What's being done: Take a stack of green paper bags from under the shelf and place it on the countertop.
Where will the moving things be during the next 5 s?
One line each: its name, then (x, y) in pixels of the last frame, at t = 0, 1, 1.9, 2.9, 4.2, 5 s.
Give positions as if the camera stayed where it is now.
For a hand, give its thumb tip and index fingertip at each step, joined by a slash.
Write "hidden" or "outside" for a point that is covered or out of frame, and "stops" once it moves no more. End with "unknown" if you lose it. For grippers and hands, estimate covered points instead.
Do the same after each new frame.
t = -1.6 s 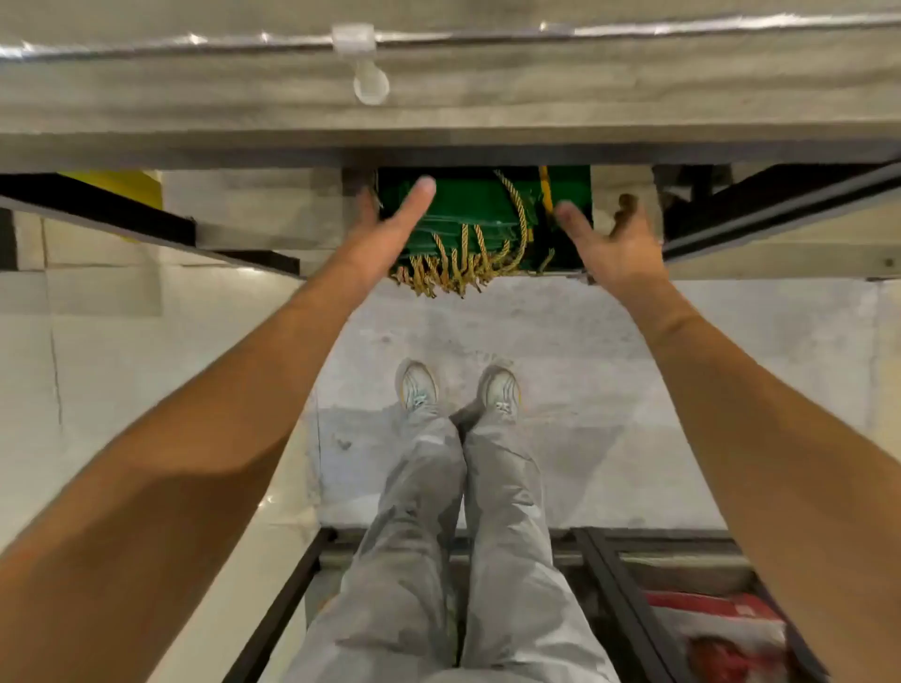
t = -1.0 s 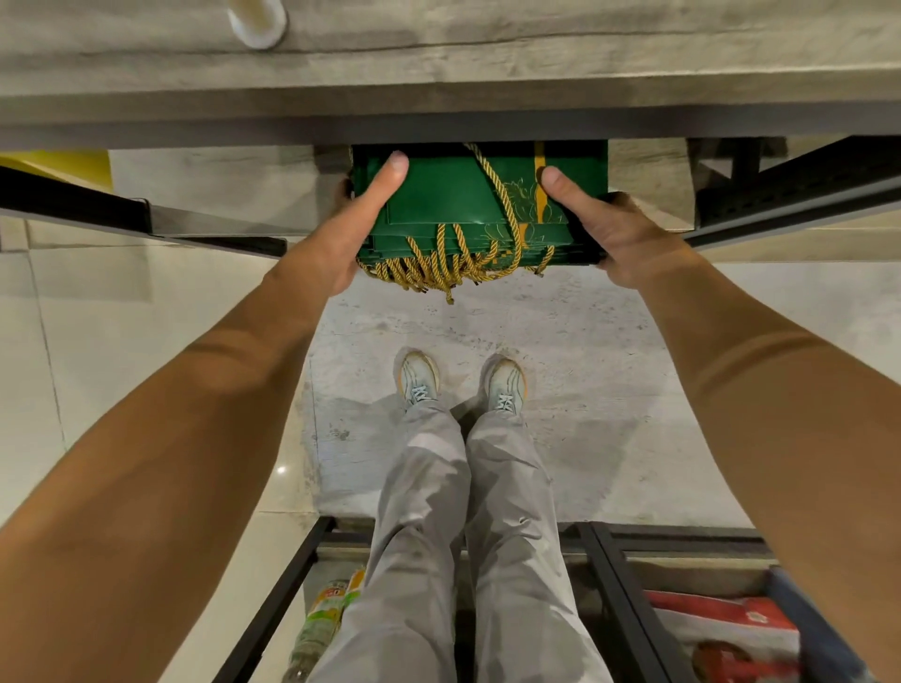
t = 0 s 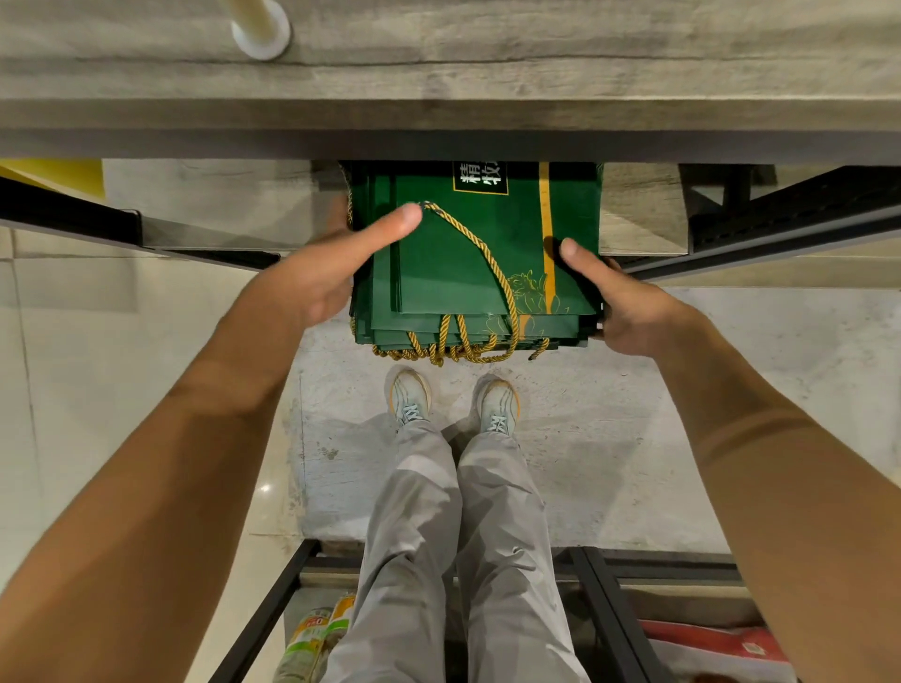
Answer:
stack of green paper bags: (474, 253) (470, 287) (249, 467) outside outside outside
left hand: (415, 201)/(357, 187) (411, 244)/(381, 263) (124, 568)/(179, 556) outside unknown
right hand: (553, 243)/(560, 254) (533, 269)/(542, 278) (255, 461)/(319, 394) unknown

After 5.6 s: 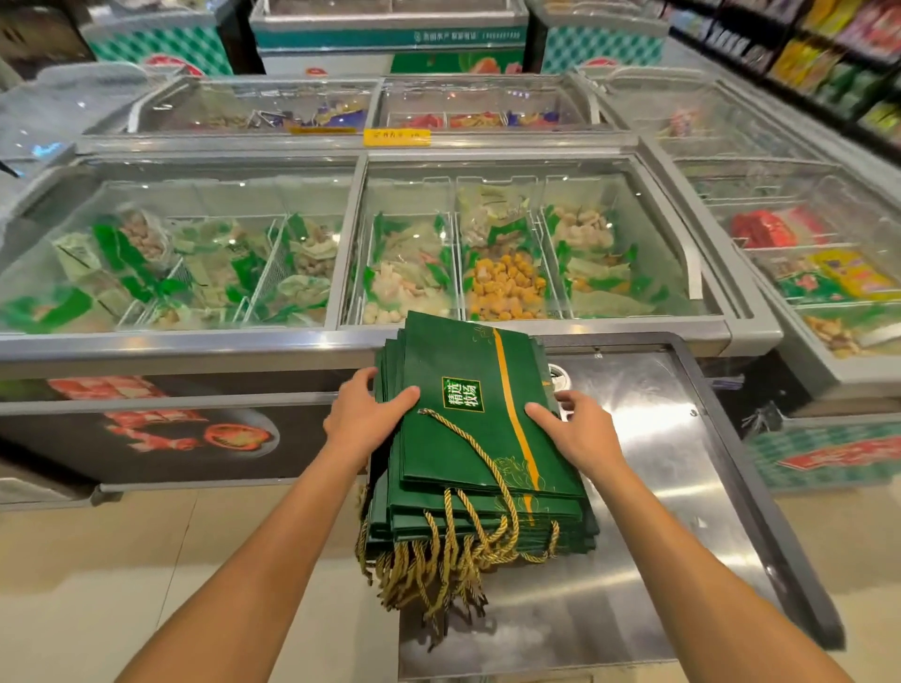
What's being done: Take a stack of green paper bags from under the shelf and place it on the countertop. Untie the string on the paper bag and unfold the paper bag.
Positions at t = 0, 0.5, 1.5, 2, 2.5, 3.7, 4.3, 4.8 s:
stack of green paper bags: (476, 444) (462, 483) stops
green paper bag with gold rope handles: hidden hidden (502, 433) (642, 511) (754, 581) (747, 604) (749, 612) (750, 598)
left hand: (423, 383)/(380, 372) (506, 426)/(504, 401) (574, 474)/(541, 447) (594, 568)/(564, 524) (660, 629)/(672, 616) (540, 640)/(548, 631) (630, 630)/(640, 628) (670, 600)/(669, 593)
right hand: (528, 405)/(551, 400) (599, 443)/(587, 426) (576, 445)/(574, 455) (682, 515)/(684, 512) (819, 597)/(809, 591) (621, 623)/(595, 613) (709, 603)/(694, 588) (704, 603)/(700, 599)

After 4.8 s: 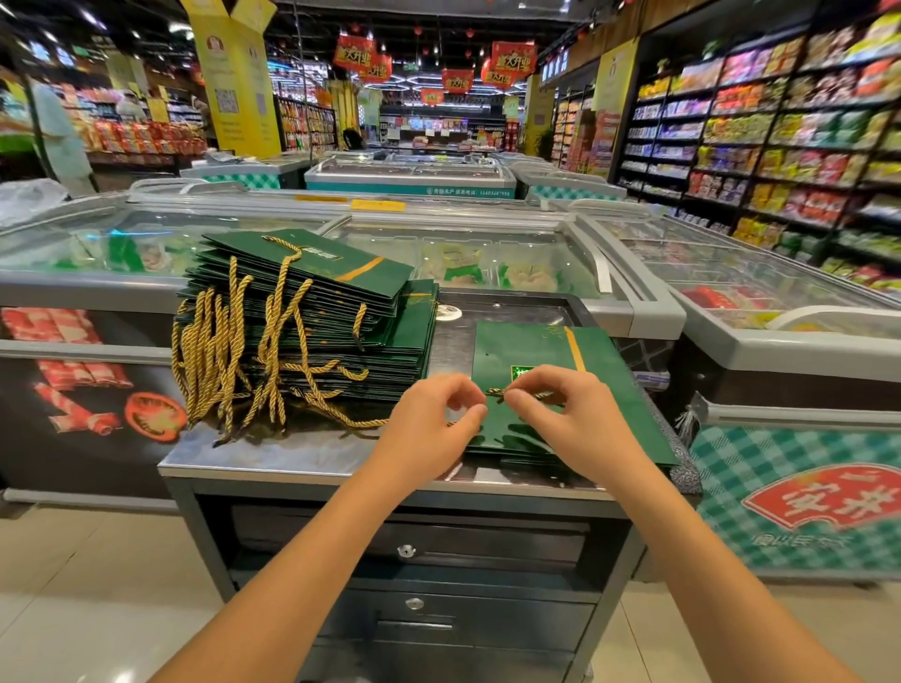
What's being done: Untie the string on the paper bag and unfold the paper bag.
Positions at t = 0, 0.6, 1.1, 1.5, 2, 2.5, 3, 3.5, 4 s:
green paper bag with gold rope handles: (560, 391) (550, 435) (558, 443) (562, 452) (565, 454) (563, 455) (564, 452) (562, 446) (562, 438)
left hand: (482, 407)/(484, 405) (460, 414)/(459, 402) (460, 403)/(463, 396) (461, 393)/(468, 379) (478, 387)/(473, 359) (480, 386)/(480, 346) (481, 389)/(484, 357) (474, 378)/(475, 382) (453, 372)/(453, 385)
right hand: (509, 393)/(507, 393) (534, 424)/(539, 433) (499, 371)/(498, 375) (499, 380)/(496, 384) (493, 375)/(491, 379) (488, 361)/(492, 378) (491, 367)/(494, 384) (489, 374)/(486, 380) (497, 368)/(495, 372)

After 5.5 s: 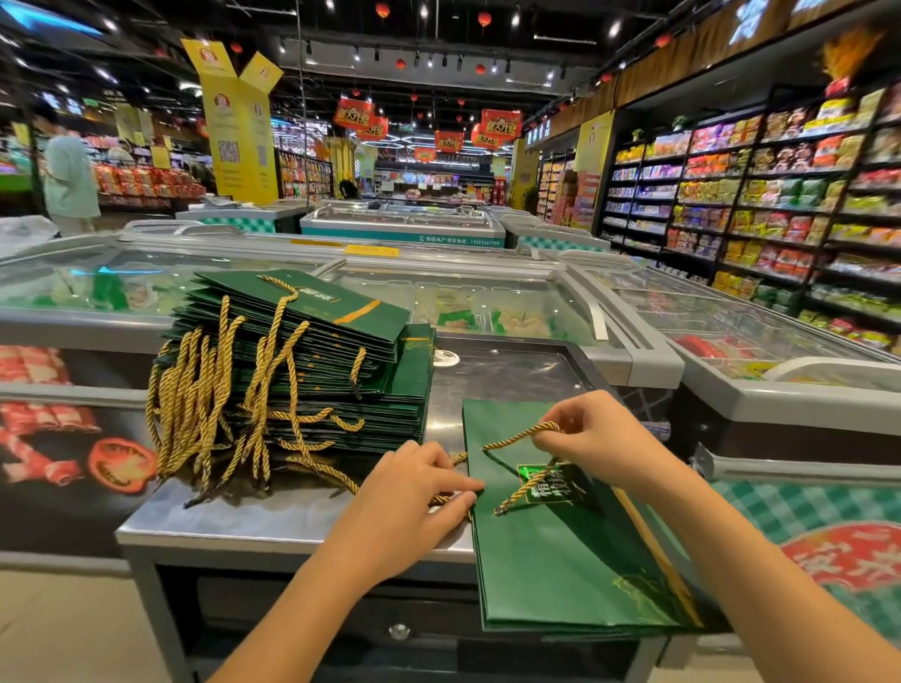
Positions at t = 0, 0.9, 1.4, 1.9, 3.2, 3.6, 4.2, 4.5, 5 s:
green paper bag with gold rope handles: (580, 510) (593, 507) (589, 511) (626, 488) (577, 495) (561, 499) (562, 491) (579, 495) (576, 495)
left hand: (478, 489)/(490, 475) (473, 486)/(487, 474) (488, 479)/(474, 472) (505, 473)/(519, 461) (475, 479)/(478, 457) stops
right hand: (536, 436)/(534, 441) (580, 410)/(582, 421) (628, 464)/(668, 473) (679, 438)/(672, 422) (629, 469)/(631, 460) (488, 408)/(504, 393) (522, 336)/(515, 332) (570, 441)/(554, 388) (575, 461)/(555, 449)

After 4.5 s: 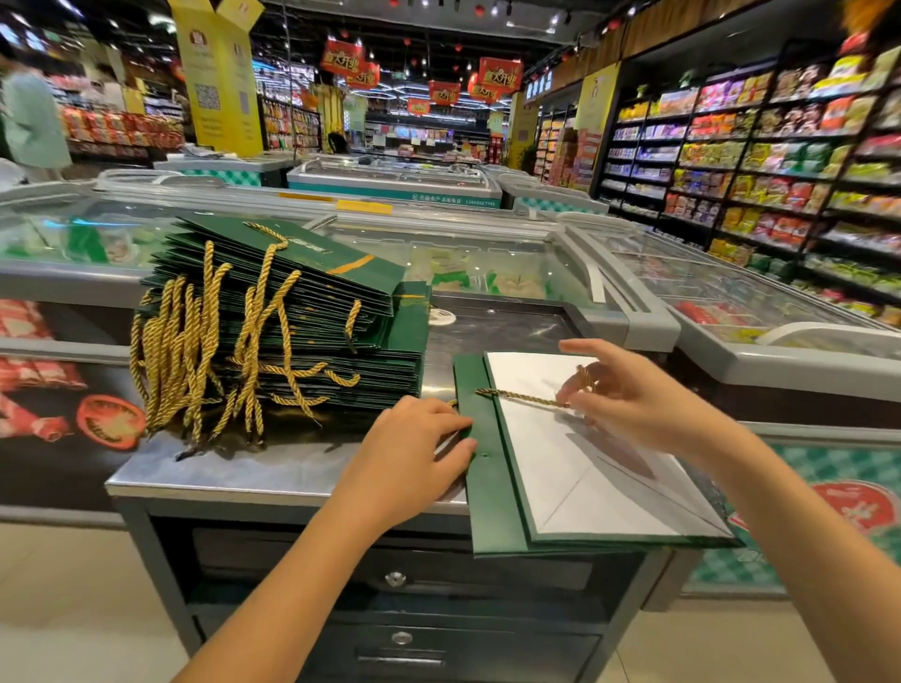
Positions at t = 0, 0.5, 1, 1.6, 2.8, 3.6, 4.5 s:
left hand: (472, 434)/(473, 411) (471, 435)/(473, 411) (468, 436)/(471, 407) (461, 440)/(476, 408) (478, 452)/(474, 443) (461, 446)/(486, 434) (441, 395)/(452, 414)
right hand: (570, 397)/(556, 344) (574, 418)/(554, 406) (557, 418)/(532, 399) (502, 461)/(476, 433) (508, 454)/(505, 460) (502, 456)/(477, 440) (514, 448)/(485, 435)

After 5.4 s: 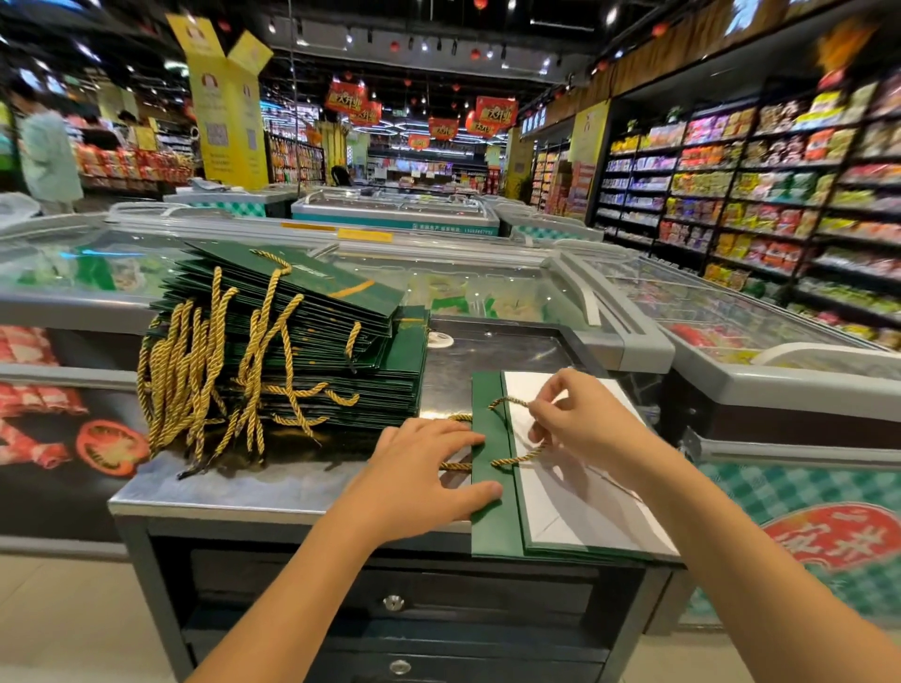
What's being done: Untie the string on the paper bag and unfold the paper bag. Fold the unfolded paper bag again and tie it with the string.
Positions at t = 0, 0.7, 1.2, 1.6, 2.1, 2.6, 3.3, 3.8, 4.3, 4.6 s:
green paper bag with gold rope handles: (570, 465) (588, 469) (582, 467) (584, 470) (600, 435) (575, 311) (549, 372) (525, 374) (519, 375) (512, 377)
left hand: (500, 481)/(487, 429) (503, 484)/(489, 432) (498, 474)/(484, 424) (496, 466)/(501, 438) (479, 422)/(485, 411) (458, 304)/(456, 296) (479, 368)/(474, 328) (470, 389)/(466, 360) (502, 353)/(489, 319) (505, 365)/(483, 347)
right hand: (535, 403)/(539, 409) (546, 366)/(542, 349) (610, 406)/(609, 397) (639, 451)/(682, 482) (667, 390)/(668, 375) (699, 287)/(686, 298) (605, 379)/(608, 356) (575, 372)/(579, 377) (542, 358)/(552, 342) (518, 370)/(530, 354)

